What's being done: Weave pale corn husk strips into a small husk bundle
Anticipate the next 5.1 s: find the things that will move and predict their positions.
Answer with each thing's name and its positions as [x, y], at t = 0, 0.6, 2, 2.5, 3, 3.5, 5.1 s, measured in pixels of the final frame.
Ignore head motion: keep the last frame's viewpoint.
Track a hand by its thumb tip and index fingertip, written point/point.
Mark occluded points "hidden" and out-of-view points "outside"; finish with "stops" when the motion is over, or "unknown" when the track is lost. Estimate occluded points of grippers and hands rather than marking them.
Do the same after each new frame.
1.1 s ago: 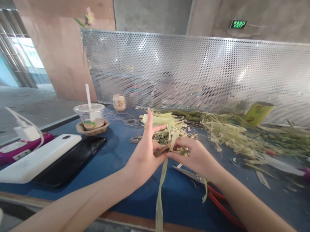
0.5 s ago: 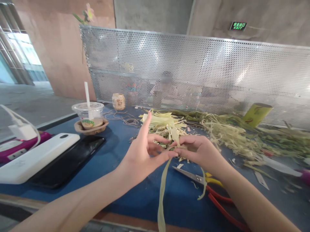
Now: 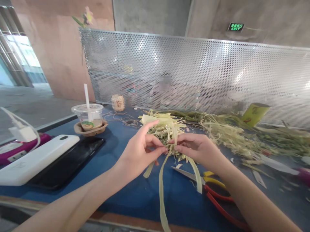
small woven bundle of pale corn husk strips: [171, 148] [171, 148] [169, 147] [170, 150] [165, 143] [163, 144] [170, 142]
left hand: [167, 148]/[158, 121] [167, 150]/[161, 124] [173, 151]/[162, 124] [174, 151]/[163, 124] [168, 143]/[166, 131] [165, 141]/[161, 126] [168, 143]/[154, 113]
right hand: [172, 149]/[168, 146] [171, 153]/[172, 150] [172, 148]/[171, 144] [174, 150]/[176, 147] [182, 151]/[168, 146] [173, 157]/[167, 160] [180, 143]/[171, 139]

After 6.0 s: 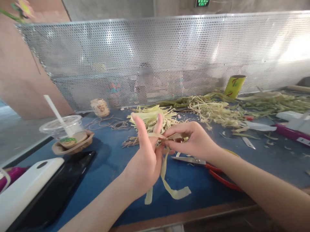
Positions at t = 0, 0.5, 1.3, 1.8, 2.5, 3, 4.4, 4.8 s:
small woven bundle of pale corn husk strips: [164, 140] [165, 136] [166, 138] [162, 138] [163, 142] [166, 139] [150, 130] [153, 136]
right hand: [165, 144]/[162, 144] [165, 137]/[165, 140] [173, 134]/[172, 124] [172, 141]/[167, 133] [170, 142]/[166, 138] [165, 135]/[166, 138] [165, 140]/[170, 149] [163, 138]/[157, 140]

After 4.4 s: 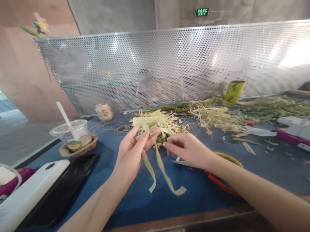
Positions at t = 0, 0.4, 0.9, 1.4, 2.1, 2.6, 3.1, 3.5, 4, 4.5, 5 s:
small woven bundle of pale corn husk strips: [151, 134] [154, 140] [145, 139] [147, 140] [157, 136] [159, 140] [161, 151] [157, 151] [157, 143] [159, 142] [157, 145]
left hand: [149, 132]/[135, 123] [149, 141]/[145, 125] [146, 148]/[151, 139] [152, 135]/[152, 138] [157, 139]/[159, 133] [161, 143]/[159, 141] [164, 156]/[144, 128] [169, 162]/[140, 128] [169, 157]/[167, 144] [169, 155]/[168, 145] unknown
right hand: [165, 144]/[170, 153] [163, 142]/[157, 143] [140, 125]/[143, 129] [153, 147]/[147, 147] [165, 135]/[163, 139] [162, 128]/[173, 148] [166, 157]/[171, 161] [162, 151]/[167, 147] [163, 144]/[165, 142] [166, 143]/[162, 148] [167, 144]/[155, 149]

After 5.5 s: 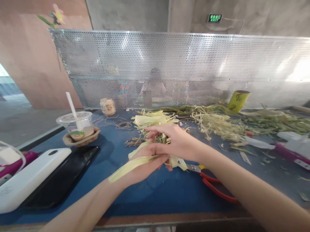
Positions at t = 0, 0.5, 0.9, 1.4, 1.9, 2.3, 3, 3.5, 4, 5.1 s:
small woven bundle of pale corn husk strips: [166, 157] [164, 155] [168, 154] [167, 153] [167, 153] [166, 152] [160, 139] [159, 137] [152, 132] [164, 145]
right hand: [151, 146]/[144, 133] [164, 146]/[157, 144] [167, 142]/[165, 143] [173, 153]/[172, 157] [174, 154]/[177, 159] [169, 153]/[175, 158] [168, 146]/[176, 156] [165, 144]/[166, 148] [183, 141]/[189, 143] [162, 138]/[162, 140]

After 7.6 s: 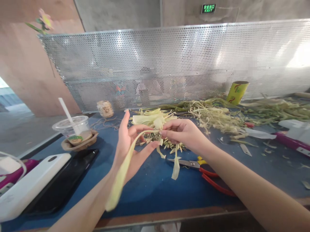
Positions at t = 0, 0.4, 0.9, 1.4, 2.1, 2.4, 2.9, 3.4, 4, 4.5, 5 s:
small woven bundle of pale corn husk strips: [159, 131] [155, 134] [157, 136] [162, 139] [156, 138] [156, 138] [152, 133] [156, 134] [157, 136] [161, 135] [158, 137]
left hand: [159, 142]/[127, 110] [155, 135]/[130, 113] [160, 139]/[140, 119] [165, 146]/[149, 122] [161, 142]/[140, 119] [158, 138]/[141, 121] [152, 134]/[129, 113] [154, 135]/[134, 116] [152, 135]/[139, 117] [163, 143]/[143, 121] [162, 143]/[144, 122]
right hand: [160, 134]/[161, 134] [157, 136]/[156, 138] [158, 135]/[159, 137] [160, 130]/[166, 134] [163, 144]/[157, 139] [165, 142]/[159, 139] [157, 140]/[153, 135] [158, 138]/[161, 137] [160, 130]/[163, 141] [162, 131]/[164, 136] [158, 140]/[161, 147]

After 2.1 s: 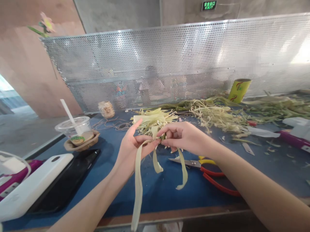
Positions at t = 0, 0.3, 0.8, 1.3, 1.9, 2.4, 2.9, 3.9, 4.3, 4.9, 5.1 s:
small woven bundle of pale corn husk strips: [156, 138] [156, 137] [152, 133] [156, 134] [157, 136] [161, 135] [158, 137] [159, 136] [159, 136] [153, 135] [153, 135]
left hand: [161, 142]/[140, 119] [158, 138]/[141, 121] [152, 134]/[129, 113] [154, 135]/[134, 116] [152, 135]/[139, 117] [163, 143]/[143, 121] [162, 143]/[144, 122] [163, 145]/[153, 126] [160, 141]/[144, 118] [158, 136]/[145, 122] [157, 138]/[146, 122]
right hand: [163, 143]/[157, 139] [165, 142]/[159, 139] [157, 140]/[153, 135] [158, 138]/[161, 137] [159, 130]/[163, 141] [162, 131]/[164, 135] [157, 140]/[161, 147] [162, 135]/[160, 139] [162, 136]/[161, 132] [162, 150]/[152, 146] [161, 143]/[157, 145]

